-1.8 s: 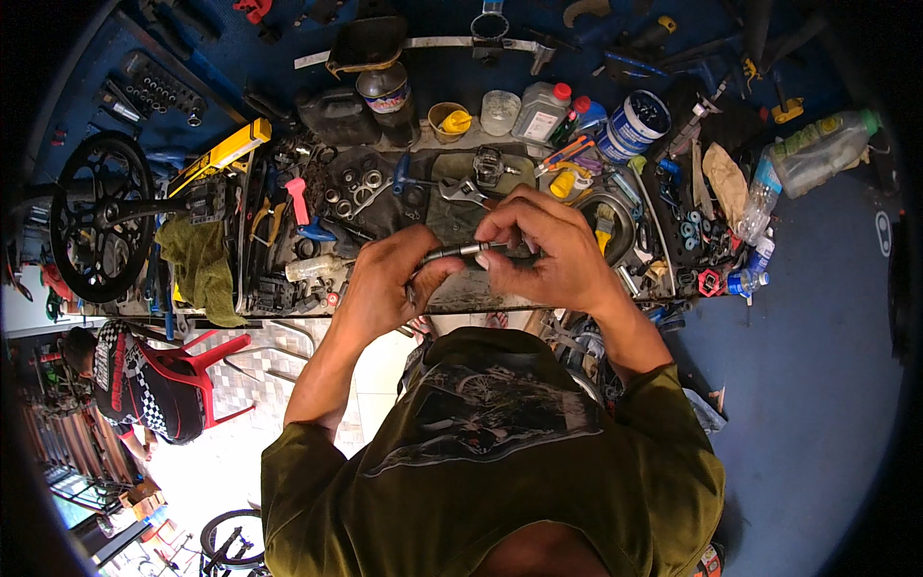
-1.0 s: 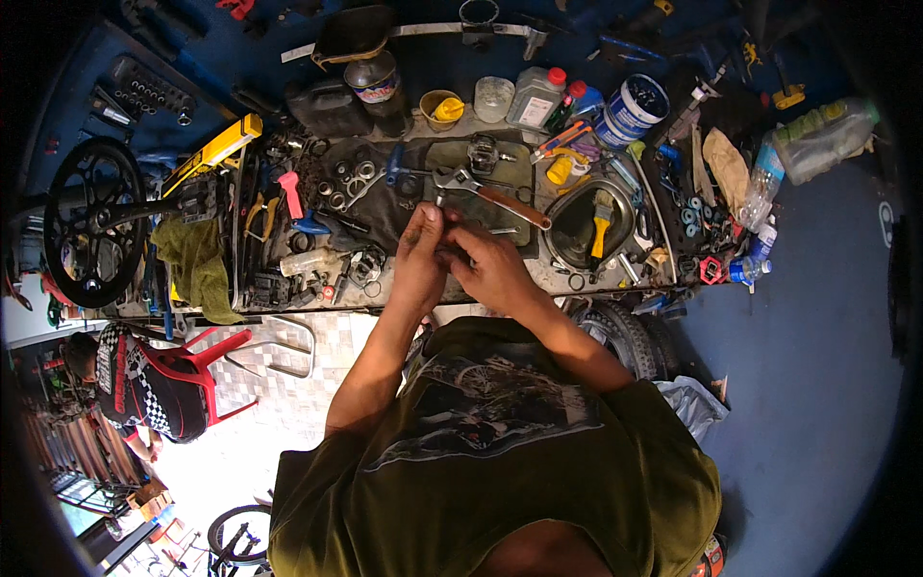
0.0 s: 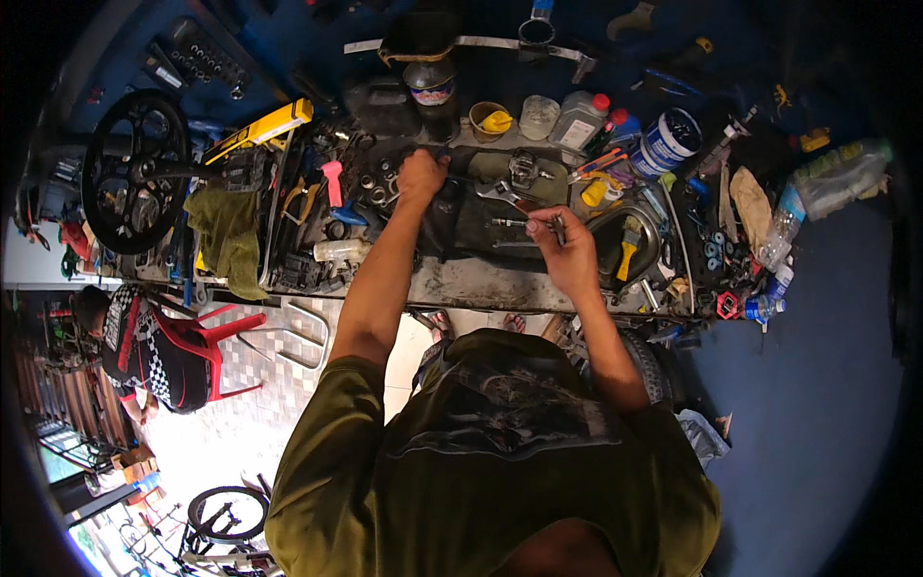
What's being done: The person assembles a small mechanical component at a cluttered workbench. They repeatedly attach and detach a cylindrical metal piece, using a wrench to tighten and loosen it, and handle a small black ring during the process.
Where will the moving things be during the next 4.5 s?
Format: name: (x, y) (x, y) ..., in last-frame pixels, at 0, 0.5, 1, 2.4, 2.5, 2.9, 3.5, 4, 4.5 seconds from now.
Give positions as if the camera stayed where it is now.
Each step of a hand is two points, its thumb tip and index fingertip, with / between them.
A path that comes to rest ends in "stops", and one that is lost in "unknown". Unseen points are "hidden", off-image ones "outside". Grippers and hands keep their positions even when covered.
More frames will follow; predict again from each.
cylindrical metal pedal spindle: (515, 224) (520, 215) (531, 215) (498, 213) (496, 211) (496, 209) (496, 210) (499, 224) (501, 223)
small open-end wrench: (560, 231) (565, 226) (576, 228) (518, 185) (517, 181) (527, 173) (552, 193) (542, 213) (542, 209)
blue T-handle hex key: (444, 162) (451, 158) (425, 130) (504, 313) (504, 310) (512, 331) (532, 336) (526, 342) (527, 332)
left hand: (447, 160)/(428, 162) (448, 169)/(426, 153) (419, 135)/(412, 121) (530, 222)/(515, 205) (530, 220)/(512, 200) (506, 217)/(499, 217) (496, 227)/(492, 234) (499, 241)/(493, 247) (503, 240)/(496, 246)
right hand: (532, 224)/(534, 220) (536, 218)/(540, 213) (550, 216)/(555, 213) (513, 195)/(516, 181) (510, 193)/(516, 182) (523, 186)/(521, 161) (555, 219)/(542, 178) (548, 232)/(530, 192) (550, 225)/(531, 190)

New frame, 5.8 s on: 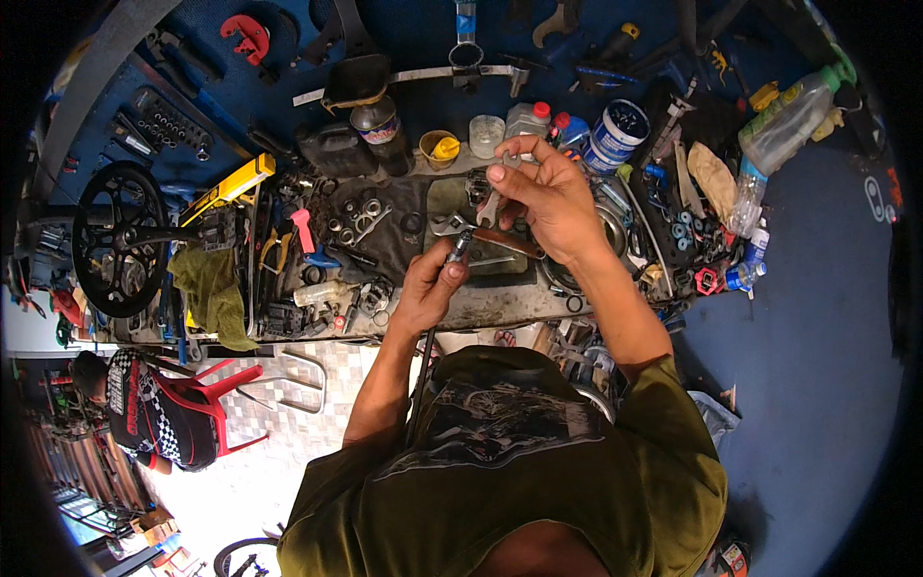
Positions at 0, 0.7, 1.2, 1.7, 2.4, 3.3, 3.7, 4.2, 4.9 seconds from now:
small open-end wrench: (493, 203) (477, 216) (479, 232) (477, 240) (476, 243) (476, 238) (474, 233) (478, 228) (502, 274)
left hand: (461, 263)/(457, 271) (458, 263)/(455, 272) (461, 263)/(455, 271) (465, 262)/(457, 250) (455, 253)/(454, 238) (457, 251)/(456, 227) (458, 241)/(455, 230) (457, 247)/(458, 224) (468, 245)/(461, 235)
right hand: (495, 169)/(501, 157) (483, 191)/(491, 180) (486, 239)/(476, 222) (483, 253)/(482, 234) (479, 253)/(481, 235) (475, 251)/(481, 231) (474, 243)/(482, 230) (475, 246)/(487, 223) (473, 262)/(478, 232)

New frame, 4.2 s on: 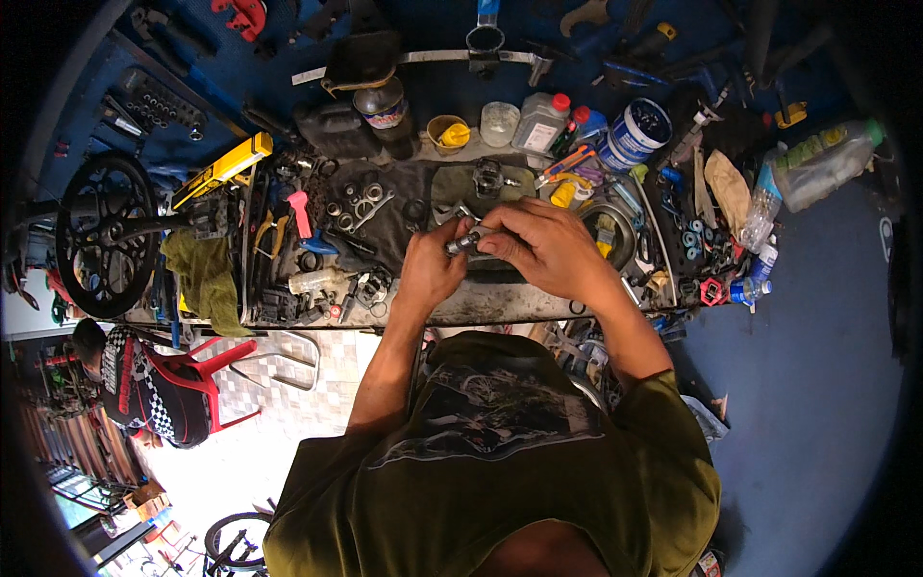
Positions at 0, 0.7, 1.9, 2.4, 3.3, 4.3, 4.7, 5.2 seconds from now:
cylindrical metal pedal spindle: (461, 242) (467, 257) (471, 269) (473, 268) (474, 270) (466, 259) (463, 257) (461, 251)
small open-end wrench: (487, 232) (511, 289) (514, 305) (517, 304) (507, 261) (499, 256) (498, 255) (493, 249)
left hand: (461, 244)/(464, 219) (474, 246)/(467, 234) (468, 251)/(458, 246) (462, 264)/(458, 247) (471, 264)/(472, 247) (466, 246)/(459, 244) (464, 240)/(457, 241) (462, 239)/(459, 235)
right hand: (483, 252)/(497, 227) (480, 273)/(488, 243) (504, 288)/(500, 262) (511, 288)/(504, 259) (508, 280)/(499, 250) (487, 269)/(501, 251) (483, 266)/(503, 251) (482, 261)/(495, 243)

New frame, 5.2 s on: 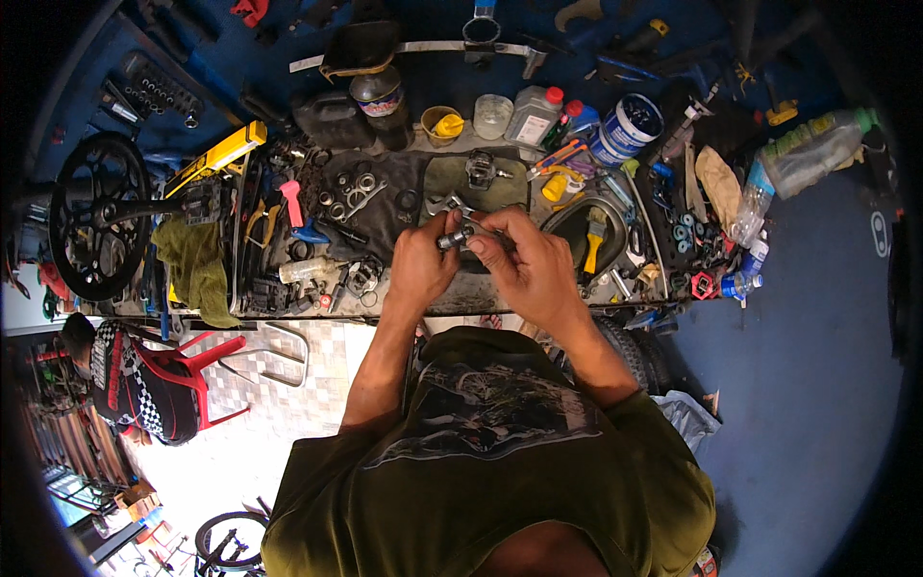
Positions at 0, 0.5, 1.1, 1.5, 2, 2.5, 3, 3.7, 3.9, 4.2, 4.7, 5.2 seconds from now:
cylindrical metal pedal spindle: (454, 238) (458, 240) (460, 246) (454, 249) (462, 248) (464, 250) (465, 250) (468, 251) (467, 248) (470, 251) (462, 249) (456, 240)
small open-end wrench: (487, 232) (513, 239) (497, 266) (501, 259) (502, 267) (504, 273) (507, 274) (509, 270) (522, 236) (511, 244) (503, 247) (489, 235)
left hand: (455, 225)/(452, 222) (456, 229)/(448, 223) (458, 230)/(445, 228) (457, 242)/(448, 228) (455, 247)/(450, 229) (456, 250)/(452, 228) (457, 249)/(451, 230) (459, 248)/(450, 233) (458, 248)/(450, 234) (462, 249)/(457, 236) (459, 234)/(451, 235) (446, 222)/(435, 230)
right hand: (476, 244)/(489, 227) (492, 245)/(505, 217) (478, 257)/(477, 232) (480, 252)/(500, 234) (490, 259)/(493, 235) (486, 262)/(489, 235) (495, 260)/(490, 240) (498, 267)/(498, 235) (506, 265)/(507, 226) (504, 262)/(498, 233) (489, 266)/(490, 237) (476, 249)/(487, 236)

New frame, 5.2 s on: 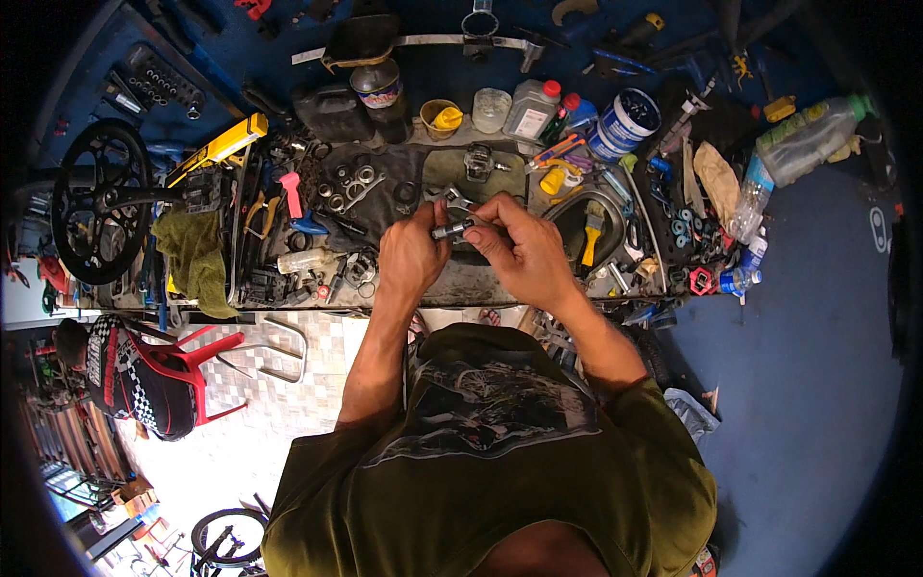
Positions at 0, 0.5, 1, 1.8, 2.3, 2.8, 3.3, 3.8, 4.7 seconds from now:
cylindrical metal pedal spindle: (453, 229) (454, 228) (453, 226) (454, 225) (457, 221) (452, 223) (452, 224) (458, 224) (488, 220)
small open-end wrench: (486, 222) (484, 220) (500, 226) (490, 247) (493, 237) (492, 229) (504, 216) (494, 241) (520, 211)
left hand: (444, 211)/(433, 219) (446, 214)/(436, 220) (445, 219)/(435, 215) (444, 224)/(435, 215) (448, 226)/(439, 209) (453, 226)/(445, 207) (450, 223)/(442, 209) (451, 218)/(439, 212) (475, 232)/(463, 210)
right hand: (473, 235)/(484, 223) (470, 228)/(487, 220) (480, 248)/(488, 215) (481, 233)/(488, 210) (483, 227)/(486, 209) (483, 223)/(493, 207) (480, 225)/(497, 211) (495, 236)/(482, 212) (525, 219)/(519, 198)

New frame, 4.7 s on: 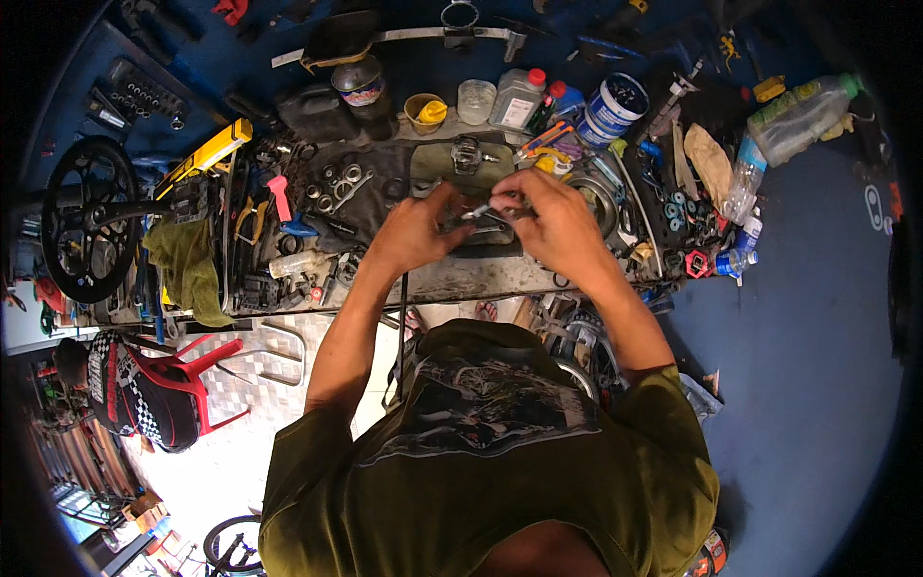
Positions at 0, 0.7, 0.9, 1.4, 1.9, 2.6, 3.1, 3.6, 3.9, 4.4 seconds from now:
cylindrical metal pedal spindle: (477, 212) (523, 222) (521, 219) (459, 217) (448, 227) (446, 240) (443, 247) (442, 256) (445, 254) (448, 251)
small open-end wrench: (509, 202) (556, 222) (552, 219) (517, 222) (474, 231) (459, 244) (452, 258) hidden hidden hidden
blue T-handle hex key: (405, 281) (363, 224) (370, 178) stops
adjustable wrench with orange handle: (459, 192) (459, 192) (459, 192) (459, 192) (459, 192) (459, 192) (459, 192) (459, 192) (454, 193) (482, 202)
left hand: (465, 226)/(452, 204) (399, 170)/(387, 160) (424, 174)/(413, 152) (467, 231)/(470, 217) (451, 236)/(457, 218) (442, 247)/(458, 226) (434, 253)/(441, 234) (441, 263)/(442, 243) stops
right hand: (514, 209)/(508, 189) (544, 223)/(542, 208) (538, 221)/(536, 205) (517, 195)/(502, 204) (490, 233)/(489, 231) (472, 250)/(471, 251) (455, 266)/(454, 268) (463, 252)/(468, 246) (471, 211)/(459, 188) (484, 203)/(491, 213)

